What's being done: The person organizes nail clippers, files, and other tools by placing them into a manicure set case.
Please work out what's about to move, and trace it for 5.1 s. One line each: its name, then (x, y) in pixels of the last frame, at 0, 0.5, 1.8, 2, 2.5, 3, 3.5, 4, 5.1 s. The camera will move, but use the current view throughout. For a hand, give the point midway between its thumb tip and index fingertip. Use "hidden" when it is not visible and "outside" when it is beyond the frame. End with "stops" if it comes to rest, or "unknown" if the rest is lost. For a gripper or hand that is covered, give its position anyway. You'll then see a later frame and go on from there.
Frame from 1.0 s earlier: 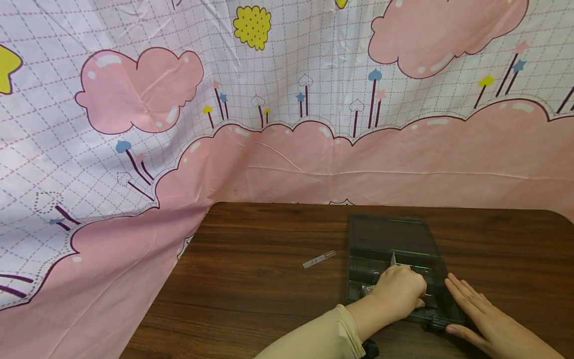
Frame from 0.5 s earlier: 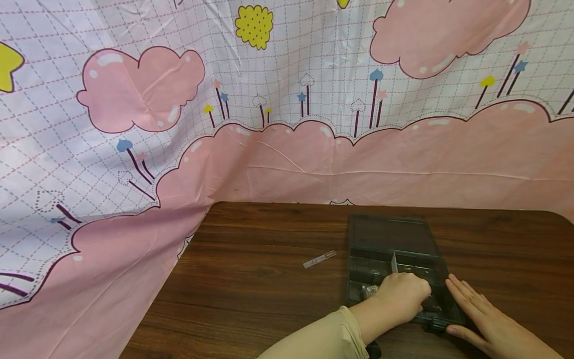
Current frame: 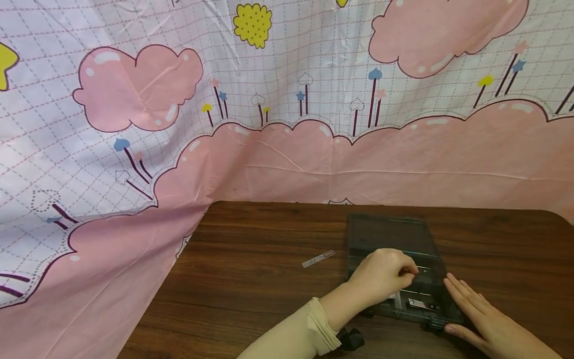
small flat metal nail file: (318, 258) hidden (324, 256) (324, 255) (323, 255) (325, 249) (326, 247) (334, 244) (362, 247)
left hand: (415, 274) (342, 239) (325, 256) (325, 256) (324, 256) (327, 251) (328, 248) (335, 246) (362, 249)

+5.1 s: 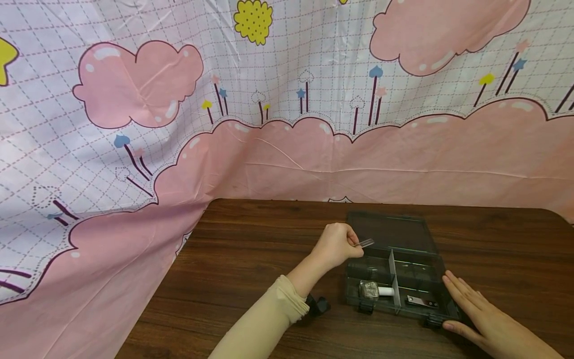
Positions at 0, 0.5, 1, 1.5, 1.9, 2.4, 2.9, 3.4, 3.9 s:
small flat metal nail file: (361, 244) (380, 249) (402, 256) (418, 264) (421, 265) (423, 266) stops
left hand: (361, 247) (380, 251) (400, 260) (416, 267) (420, 269) (421, 271) stops

